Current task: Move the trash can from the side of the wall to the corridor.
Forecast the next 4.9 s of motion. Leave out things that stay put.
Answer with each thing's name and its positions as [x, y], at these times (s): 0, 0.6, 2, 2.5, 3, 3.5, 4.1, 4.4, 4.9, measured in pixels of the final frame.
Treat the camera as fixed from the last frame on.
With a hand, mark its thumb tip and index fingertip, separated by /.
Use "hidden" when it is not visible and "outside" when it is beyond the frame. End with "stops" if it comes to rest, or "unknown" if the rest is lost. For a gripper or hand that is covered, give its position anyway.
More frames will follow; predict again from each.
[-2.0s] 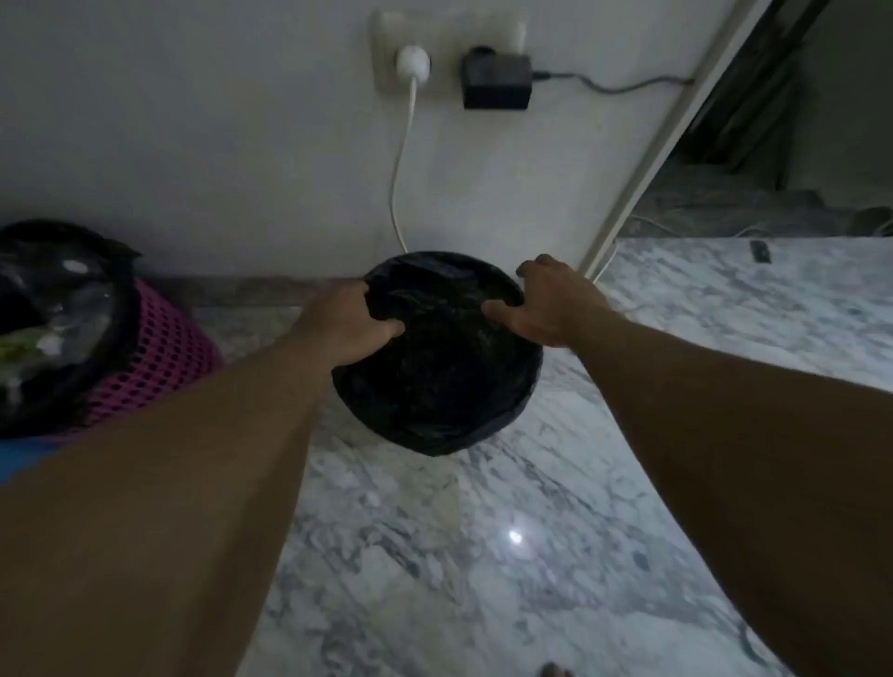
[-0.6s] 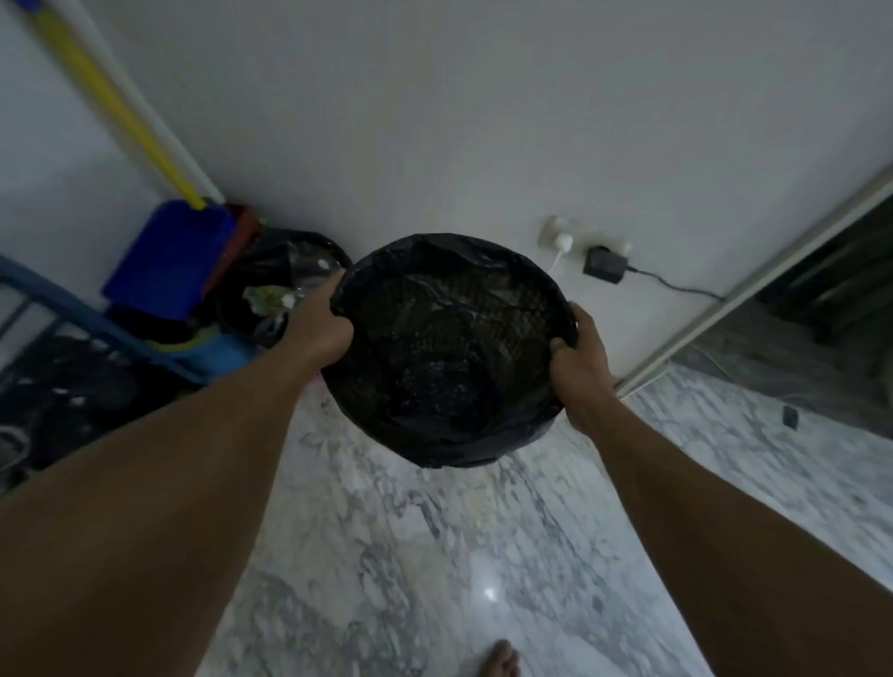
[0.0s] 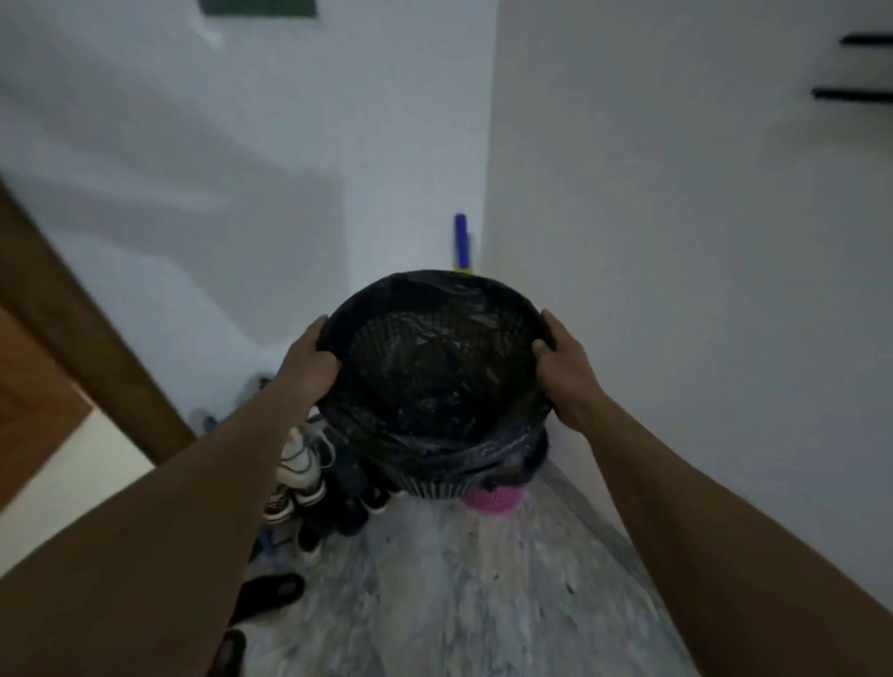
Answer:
black mesh trash can with liner: [437, 380] outside hidden hidden hidden hidden hidden hidden hidden
left hand: [332, 360]/[327, 314] outside unknown
right hand: [538, 343]/[544, 314] [61, 367]/[34, 323] unknown

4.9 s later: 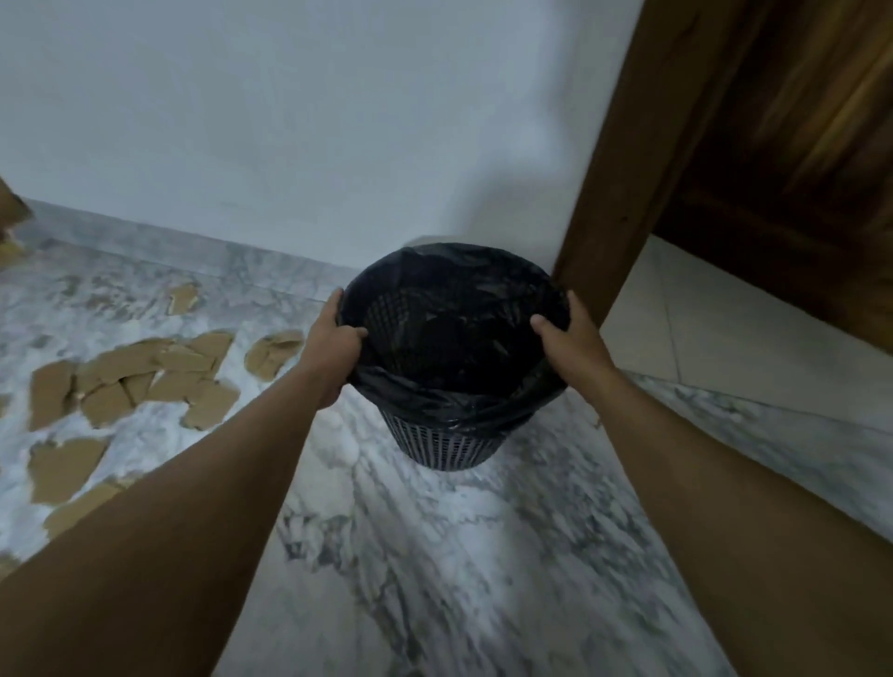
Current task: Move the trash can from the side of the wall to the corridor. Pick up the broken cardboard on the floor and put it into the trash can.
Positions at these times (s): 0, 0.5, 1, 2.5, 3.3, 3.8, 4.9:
bunch of torn cardboard pieces: hidden [16, 519] [16, 519] [25, 511] [23, 588] [17, 555] [440, 335]
left hand: [359, 337]/[342, 289] [220, 381]/[199, 358] [48, 563]/outside [4, 543]/outside outside outside [398, 268]/[366, 237]
right hand: [537, 307]/[572, 288] [385, 294]/[421, 252] [205, 465]/[247, 410] [45, 395]/[96, 359] outside/[10, 515] outside/[9, 437] [444, 240]/[452, 219]

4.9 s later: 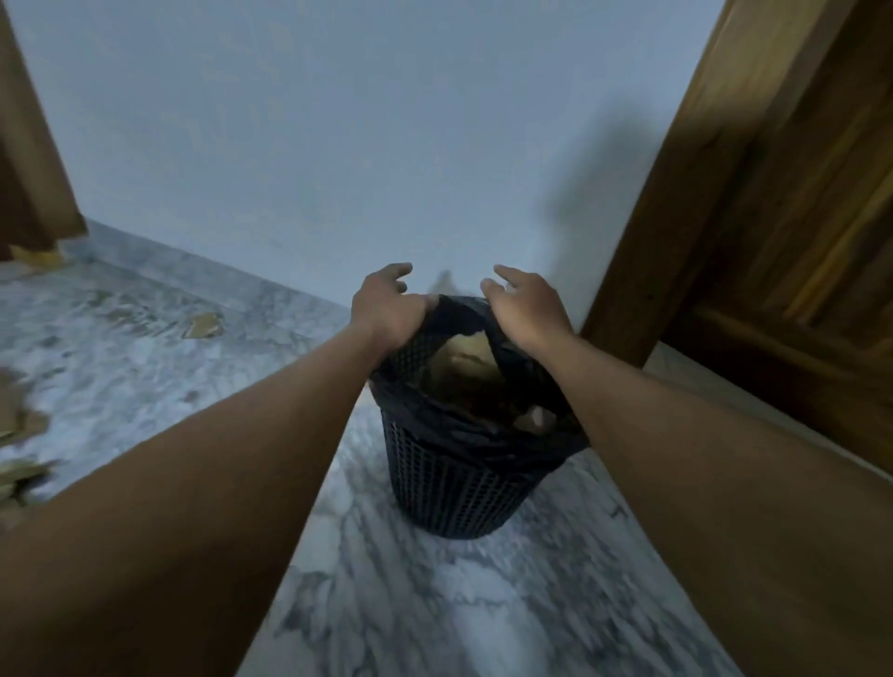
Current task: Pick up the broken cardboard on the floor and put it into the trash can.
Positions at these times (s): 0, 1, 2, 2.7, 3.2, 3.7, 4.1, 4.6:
bunch of torn cardboard with a large piece: hidden outside outside outside [40, 435] [451, 245] [484, 340] hidden
left hand: [439, 295]/[411, 267] outside outside outside outside [425, 197]/[383, 171] [434, 326]/[442, 292] [266, 343]/[261, 322]
right hand: [486, 277]/[492, 265] outside/[84, 499] outside outside [34, 379]/[68, 344] [467, 197]/[481, 174] [516, 300]/[534, 275] [388, 303]/[409, 271]

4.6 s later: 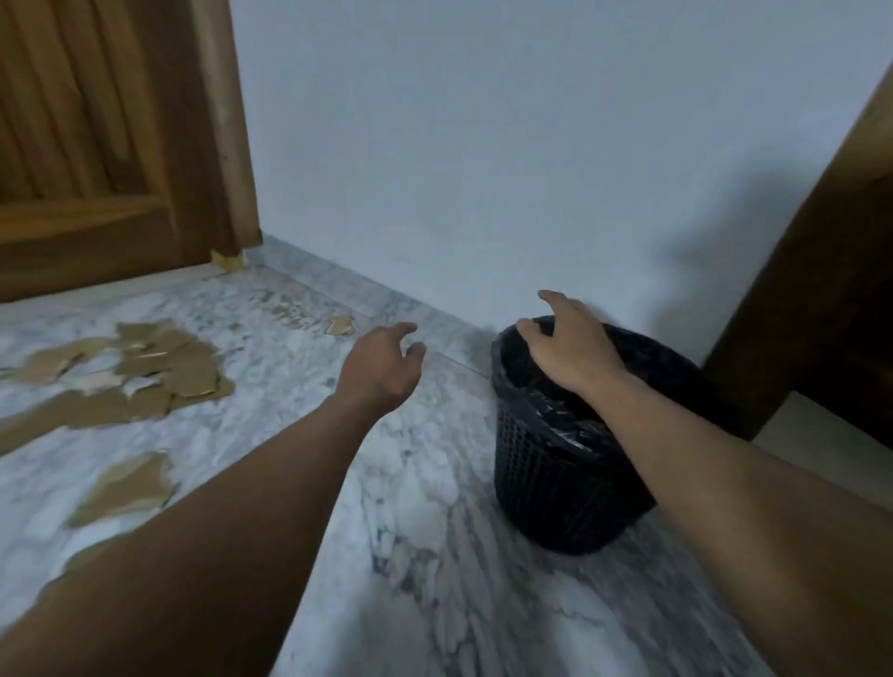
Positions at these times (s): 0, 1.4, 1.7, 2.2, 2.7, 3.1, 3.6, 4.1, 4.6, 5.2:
bunch of torn cardboard pieces: [167, 377] [173, 383] [174, 388] [173, 401] [174, 501] [142, 557] [114, 611] [85, 651] [215, 454] [594, 322]
left hand: [419, 340]/[413, 323] [159, 394]/[133, 405] [144, 399]/[116, 385] [126, 402]/[99, 393] [91, 465]/[98, 467] [90, 522]/[19, 511] [88, 569]/[64, 551] [67, 614]/[12, 566] [194, 422]/[146, 365] [580, 295]/[558, 248]
right hand: [523, 316]/[540, 290] [284, 320]/[311, 319] [184, 322]/[216, 308] [141, 371]/[156, 363] [148, 476]/[179, 439] [130, 518]/[165, 454] [126, 535]/[172, 522] [87, 575]/[119, 544] [234, 398]/[235, 379] [612, 263]/[610, 254]

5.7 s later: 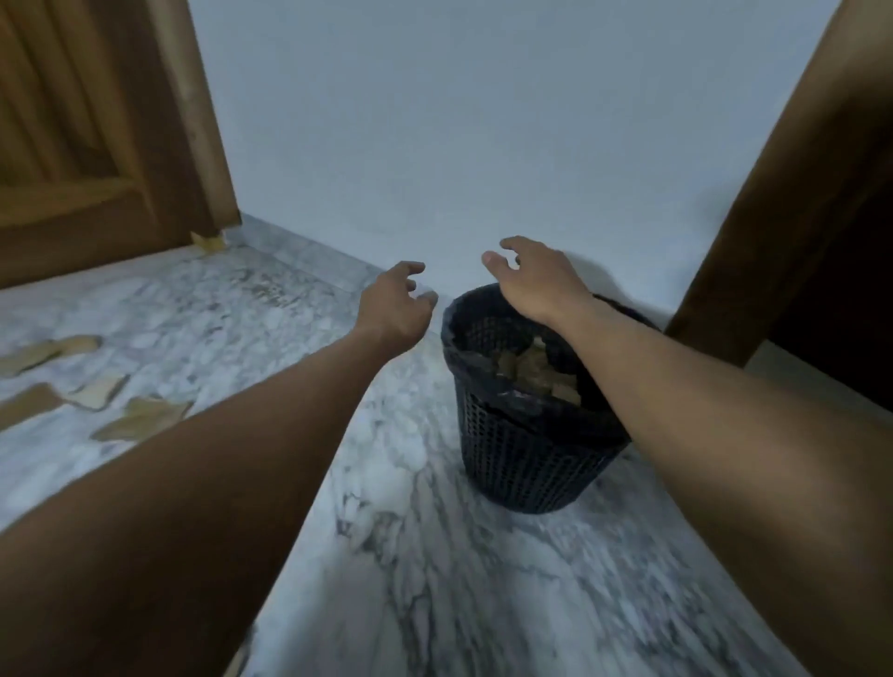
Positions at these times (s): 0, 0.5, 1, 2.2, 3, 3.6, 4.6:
black mesh trash can with liner: [544, 402] [544, 402] [544, 402] [544, 402] [544, 402] [544, 402] [424, 365]
bunch of torn cardboard pieces: outside outside outside outside [148, 408] [533, 303] [438, 347]
left hand: [433, 291]/[422, 267] outside outside outside [127, 405]/[99, 360] [534, 280]/[501, 255] [326, 331]/[340, 293]
right hand: [488, 249]/[501, 240] [103, 533]/[150, 460] outside outside [186, 345]/[207, 298] [576, 269]/[573, 247] [529, 331]/[535, 297]

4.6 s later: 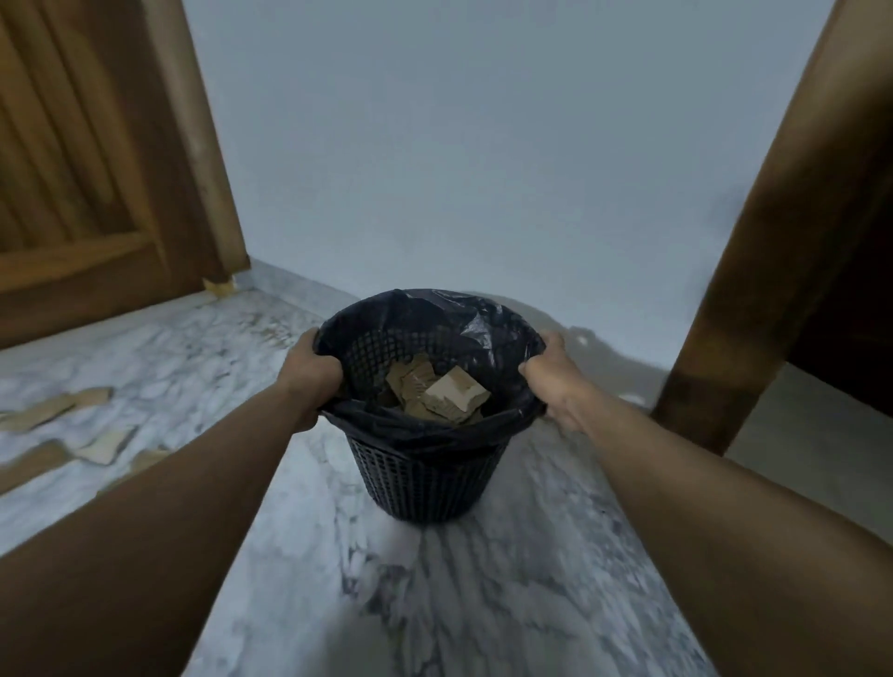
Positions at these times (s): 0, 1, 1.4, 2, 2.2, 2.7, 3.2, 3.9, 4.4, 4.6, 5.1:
black mesh trash can with liner: [430, 405] [308, 391] [326, 387] stops
small stack of cardboard scraps: hidden hidden outside [41, 451] [57, 424] outside outside outside outside outside outside
left hand: [326, 382]/[340, 342] [151, 336]/[138, 330] outside outside outside outside outside outside outside outside outside
right hand: [531, 372]/[536, 336] [289, 296]/[329, 272] [55, 321]/[96, 282] [51, 465]/[110, 423] [49, 425]/[103, 394] outside outside outside outside/[42, 537] outside/[49, 543] outside/[33, 551]

